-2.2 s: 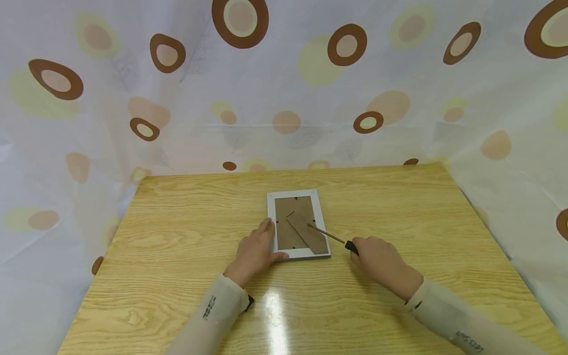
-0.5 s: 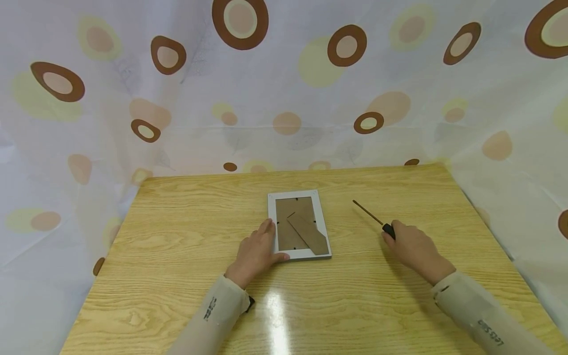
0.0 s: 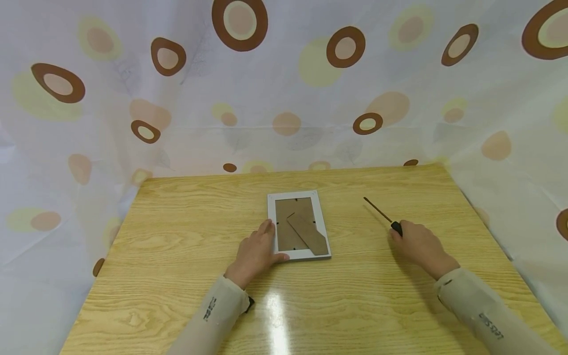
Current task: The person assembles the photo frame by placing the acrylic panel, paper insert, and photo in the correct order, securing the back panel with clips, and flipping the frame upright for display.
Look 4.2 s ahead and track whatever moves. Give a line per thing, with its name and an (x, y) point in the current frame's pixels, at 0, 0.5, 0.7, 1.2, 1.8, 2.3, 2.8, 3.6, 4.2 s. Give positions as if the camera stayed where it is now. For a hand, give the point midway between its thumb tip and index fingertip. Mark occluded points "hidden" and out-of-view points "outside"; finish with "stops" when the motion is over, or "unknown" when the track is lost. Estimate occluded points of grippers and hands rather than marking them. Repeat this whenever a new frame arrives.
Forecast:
right hand: (399, 235) (406, 233) (408, 232) (408, 229) (404, 232) (401, 233) (401, 231) (365, 230) (337, 235)

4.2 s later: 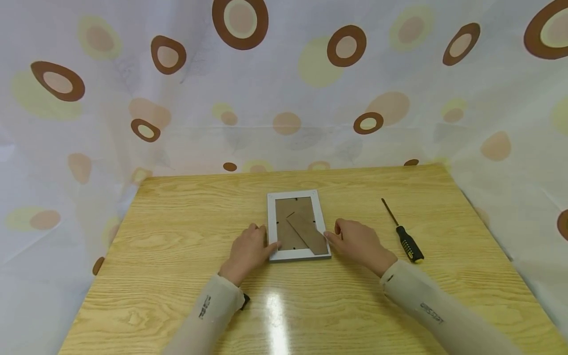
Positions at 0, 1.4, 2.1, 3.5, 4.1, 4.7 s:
gray photo frame: (297, 225) (297, 225) (297, 216) (294, 209) (296, 203) (300, 202)
left hand: (281, 240) (283, 241) (281, 226) (278, 213) (280, 206) (286, 204)
right hand: (337, 235) (327, 238) (327, 232) (324, 231) (322, 221) (312, 205)

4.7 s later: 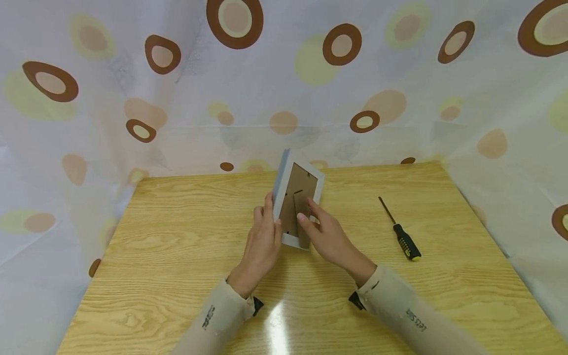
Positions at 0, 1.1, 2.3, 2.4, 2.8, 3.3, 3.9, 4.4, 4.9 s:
gray photo frame: (297, 201) (298, 194) (296, 209) (296, 210) (296, 207) (297, 212) stops
left hand: (283, 204) (298, 207) (323, 228) (326, 229) (328, 227) (301, 209) (271, 200) (268, 202) (268, 204)
right hand: (309, 204) (318, 195) (315, 198) (315, 198) (317, 198) (321, 199) stops

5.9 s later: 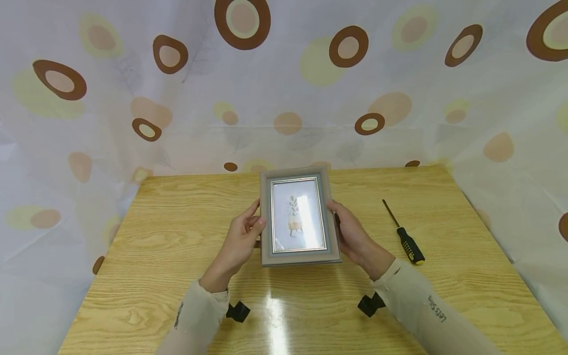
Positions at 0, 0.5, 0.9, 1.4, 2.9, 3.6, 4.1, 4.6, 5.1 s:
gray photo frame: (297, 216) (295, 216) (294, 215) (295, 215) (296, 227) (297, 231) stops
left hand: (270, 205) (267, 207) (267, 207) (269, 207) (273, 218) (274, 222) stops
right hand: (328, 202) (326, 205) (328, 203) (328, 205) (327, 217) (326, 222) stops

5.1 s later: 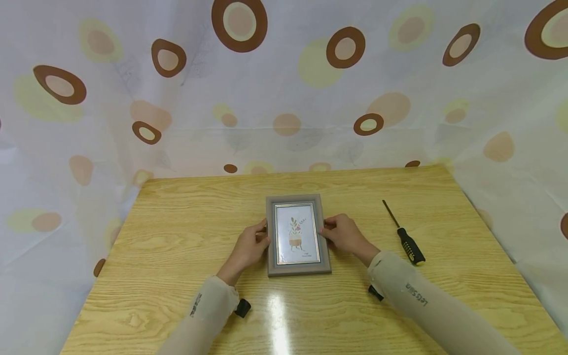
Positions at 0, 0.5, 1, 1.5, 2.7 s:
left hand: (276, 226) (275, 227) (276, 228) (276, 225) (268, 206)
right hand: (325, 226) (324, 226) (324, 228) (326, 223) (315, 206)

